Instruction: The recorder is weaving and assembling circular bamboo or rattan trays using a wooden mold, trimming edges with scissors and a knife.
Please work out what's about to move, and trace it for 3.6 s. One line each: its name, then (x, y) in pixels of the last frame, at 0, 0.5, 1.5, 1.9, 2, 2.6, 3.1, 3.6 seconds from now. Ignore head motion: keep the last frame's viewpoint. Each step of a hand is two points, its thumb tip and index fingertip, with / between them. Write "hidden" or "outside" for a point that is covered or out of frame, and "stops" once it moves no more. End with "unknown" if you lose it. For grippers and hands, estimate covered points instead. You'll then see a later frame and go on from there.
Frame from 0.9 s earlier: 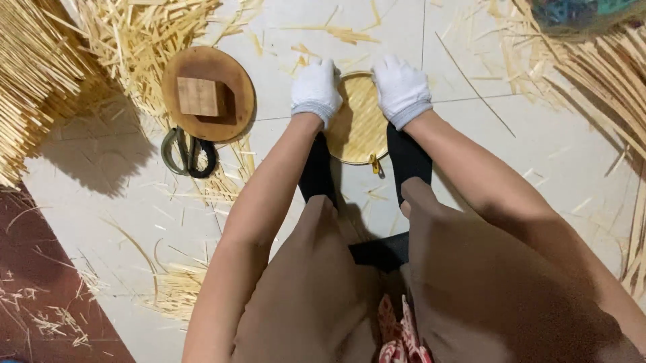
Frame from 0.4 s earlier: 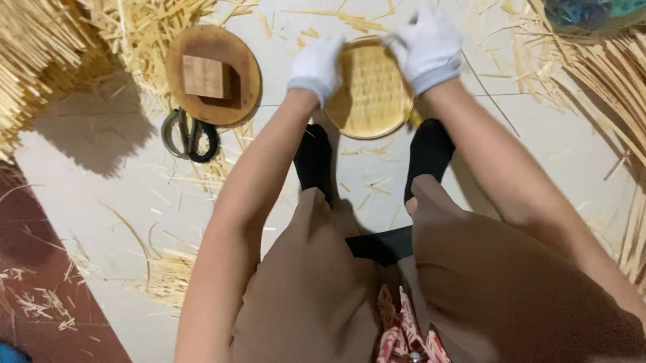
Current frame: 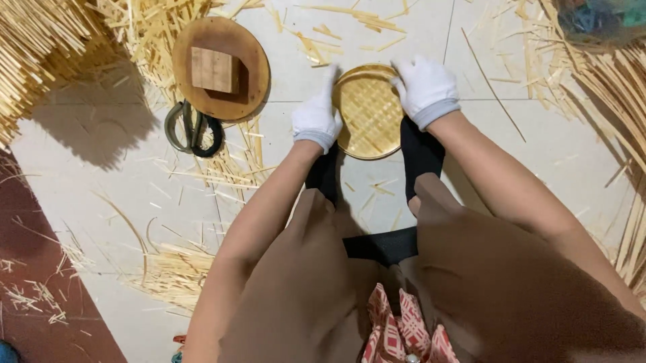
round woven bamboo tray: (369, 112) (366, 114) (370, 120) (369, 118) (368, 118) (369, 118) (367, 124) (376, 84)
small yellow clamp: hidden hidden hidden hidden hidden (394, 78) (369, 83) (420, 43)
left hand: (331, 109)/(334, 69) (348, 83)/(351, 65) (331, 105)/(351, 74) (332, 103)/(350, 72) (330, 105)/(350, 73) (329, 108)/(350, 73) (341, 92)/(344, 82) (340, 76)/(333, 59)
right hand: (392, 80)/(395, 66) (385, 80)/(389, 72) (377, 80)/(374, 73) (372, 76)/(379, 71) (374, 77)/(379, 71) (390, 87)/(400, 69) (381, 80)/(376, 71) (417, 59)/(416, 54)

